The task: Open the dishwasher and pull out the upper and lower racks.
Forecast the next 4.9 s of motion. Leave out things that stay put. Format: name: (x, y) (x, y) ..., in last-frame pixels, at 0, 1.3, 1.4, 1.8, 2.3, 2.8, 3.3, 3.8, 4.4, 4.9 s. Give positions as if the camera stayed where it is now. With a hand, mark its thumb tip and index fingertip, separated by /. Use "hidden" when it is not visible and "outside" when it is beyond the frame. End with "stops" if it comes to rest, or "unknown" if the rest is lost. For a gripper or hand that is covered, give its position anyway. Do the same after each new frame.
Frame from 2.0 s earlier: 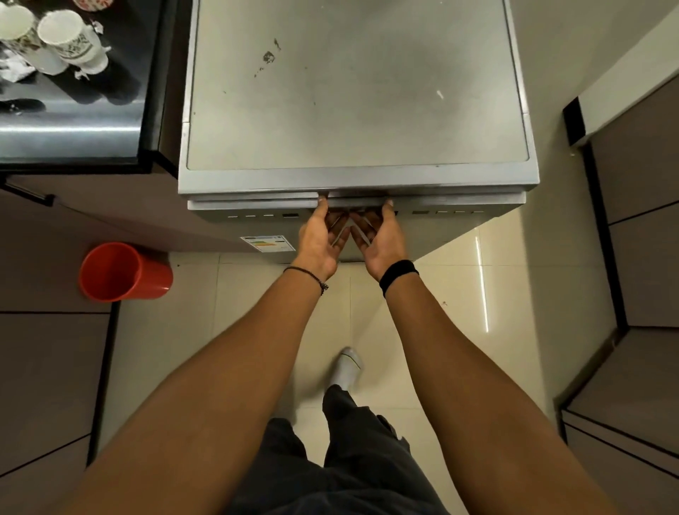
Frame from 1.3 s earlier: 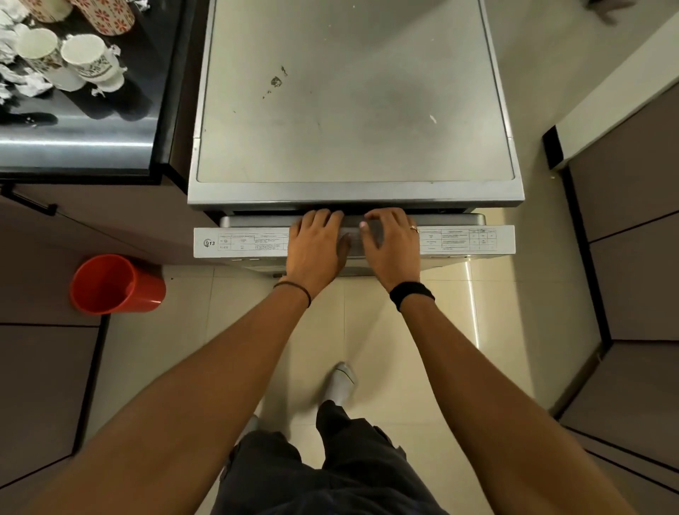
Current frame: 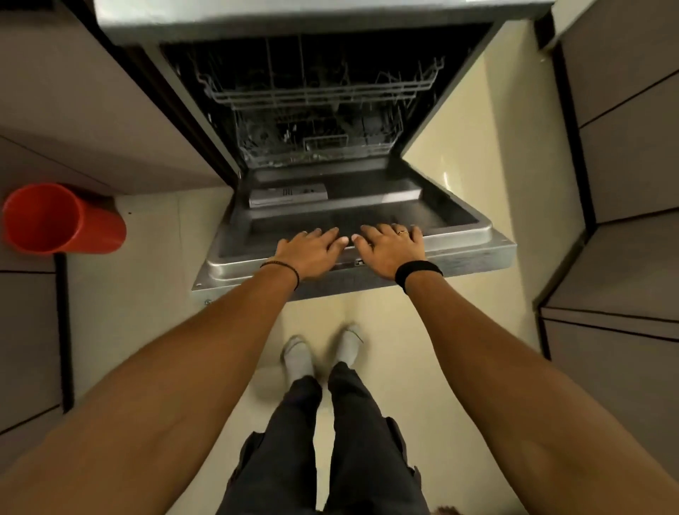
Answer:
silver dishwasher door: (342, 214) (334, 268) (335, 267) (335, 251) stops
lower wire dishwasher rack: (318, 130) (318, 130) (318, 130) (318, 130) (318, 130) (318, 130) (321, 127) (320, 137) (326, 191) (334, 241)
left hand: (345, 240)/(336, 228) (341, 336)/(332, 318) (341, 336)/(332, 318) (343, 325)/(338, 307) (341, 256)/(332, 235) (321, 158)/(315, 142) (322, 141)/(318, 132) (320, 172)/(322, 172) (329, 245)/(332, 243) (338, 309)/(339, 307)
right hand: (357, 237)/(365, 228) (346, 334)/(352, 317) (347, 334)/(353, 317) (349, 324)/(356, 307) (351, 252)/(356, 234) (333, 153)/(342, 136) (329, 140)/(332, 129) (334, 174)/(336, 169) (344, 247)/(345, 242) (352, 311)/(353, 304)

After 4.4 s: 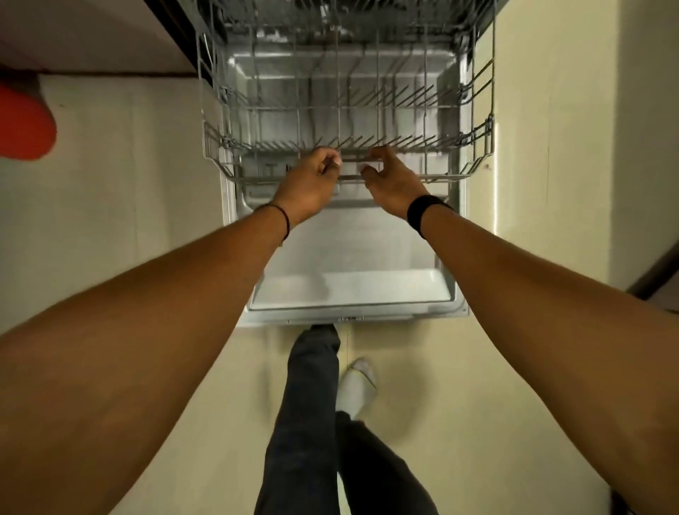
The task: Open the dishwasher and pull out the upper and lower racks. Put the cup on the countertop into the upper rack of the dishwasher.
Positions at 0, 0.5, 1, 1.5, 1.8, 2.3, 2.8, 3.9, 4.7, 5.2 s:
lower wire dishwasher rack: (345, 80) (348, 167) (341, 172) stops
upper wire dishwasher rack: outside outside outside outside outside outside outside outside (368, 6) (368, 6)
left hand: (337, 158)/(342, 158) (341, 275)/(343, 271) (349, 259)/(348, 235) outside outside outside outside (369, 116)/(369, 156) outside/(350, 467) unknown
right hand: (364, 166)/(366, 159) (364, 281)/(368, 270) (366, 246)/(371, 233) outside outside outside outside (440, 187)/(450, 139) (542, 504)/(505, 418) unknown

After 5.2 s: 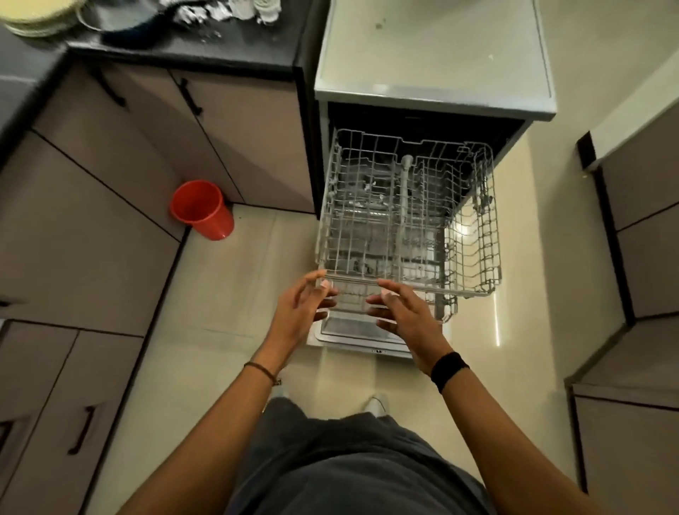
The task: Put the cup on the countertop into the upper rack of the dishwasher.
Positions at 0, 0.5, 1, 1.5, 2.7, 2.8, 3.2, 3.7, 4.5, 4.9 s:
small white floral cup: (242, 7) (242, 7) (242, 7) (242, 7) outside outside outside (338, 66) (378, 168) (372, 174)
small white footed cup: (267, 10) (267, 10) (267, 10) (267, 10) outside outside (290, 6) (351, 105) (379, 218) (365, 226)
left hand: (325, 284)/(330, 274) (169, 221)/(174, 204) (167, 118)/(174, 108) (194, 10)/(200, 6) outside outside outside (322, 69)/(343, 39) (366, 170)/(389, 157) (365, 176)/(387, 164)
right hand: (387, 293)/(377, 284) (221, 216)/(221, 208) (210, 115)/(211, 109) (235, 6)/(238, 3) outside outside outside (329, 88)/(364, 98) (365, 209)/(392, 216) (352, 224)/(377, 225)

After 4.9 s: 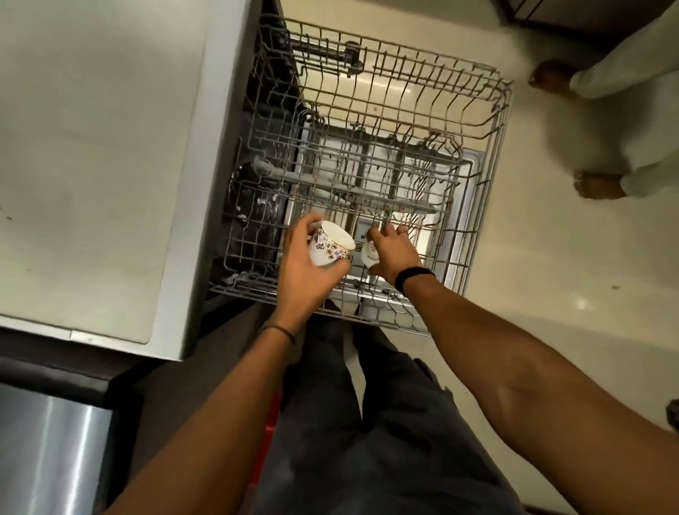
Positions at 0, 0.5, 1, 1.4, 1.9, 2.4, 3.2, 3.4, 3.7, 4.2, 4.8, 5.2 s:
small white floral cup: (331, 244) (341, 243) (343, 233) (351, 241) (350, 242) (355, 234) (348, 236) stops
left hand: (346, 261)/(324, 219) (348, 261)/(339, 228) (351, 250)/(343, 213) (355, 256)/(350, 218) (352, 257)/(352, 223) (353, 249)/(353, 215) (374, 265)/(362, 233) (347, 272)/(342, 245) (208, 282)/(209, 253) outside outside outside
right hand: (371, 271)/(373, 233) (370, 267)/(382, 228) (371, 277)/(380, 255) (370, 276)/(377, 252) (372, 281)/(375, 260) (378, 274)/(382, 254) (405, 262)/(401, 247) (411, 269)/(401, 251) (317, 255)/(300, 239) outside outside outside

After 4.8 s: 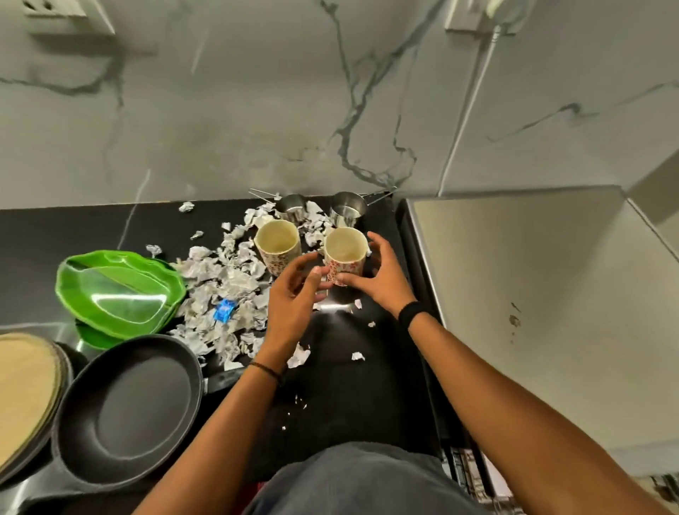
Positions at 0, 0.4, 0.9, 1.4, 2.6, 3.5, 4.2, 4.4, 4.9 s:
cream mug with red flowers: (346, 254) (345, 254) (369, 292) (436, 339) outside (542, 505) outside stops
cream mug with red flowers: (278, 245) (278, 245) (279, 244) (340, 261) outside (521, 501) (517, 461) (518, 465) (525, 457)
left hand: (318, 269)/(318, 256) (288, 268)/(279, 255) (302, 260)/(262, 229) (360, 283)/(329, 241) outside outside/(528, 481) (552, 500)/(528, 464) (552, 500)/(537, 453) (552, 487)/(545, 447)
right hand: (337, 280)/(365, 237) (328, 276)/(352, 238) (342, 318)/(373, 273) (398, 351)/(449, 323) outside outside/(556, 481) outside outside outside

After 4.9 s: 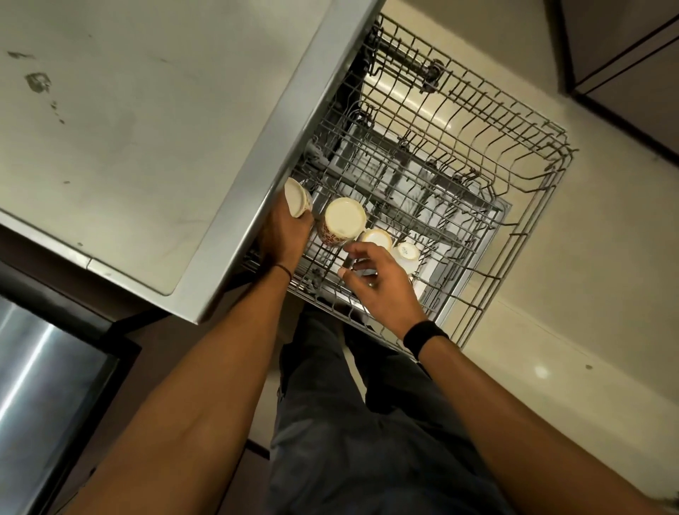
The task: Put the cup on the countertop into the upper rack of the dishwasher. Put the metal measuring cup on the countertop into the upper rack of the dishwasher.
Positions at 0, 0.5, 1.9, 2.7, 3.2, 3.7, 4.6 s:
left hand: (310, 209)/(284, 179) (316, 210)/(297, 164) (120, 300)/(125, 266) outside outside outside outside
right hand: (342, 269)/(348, 248) (349, 266)/(351, 246) (240, 255)/(213, 233) outside outside outside outside

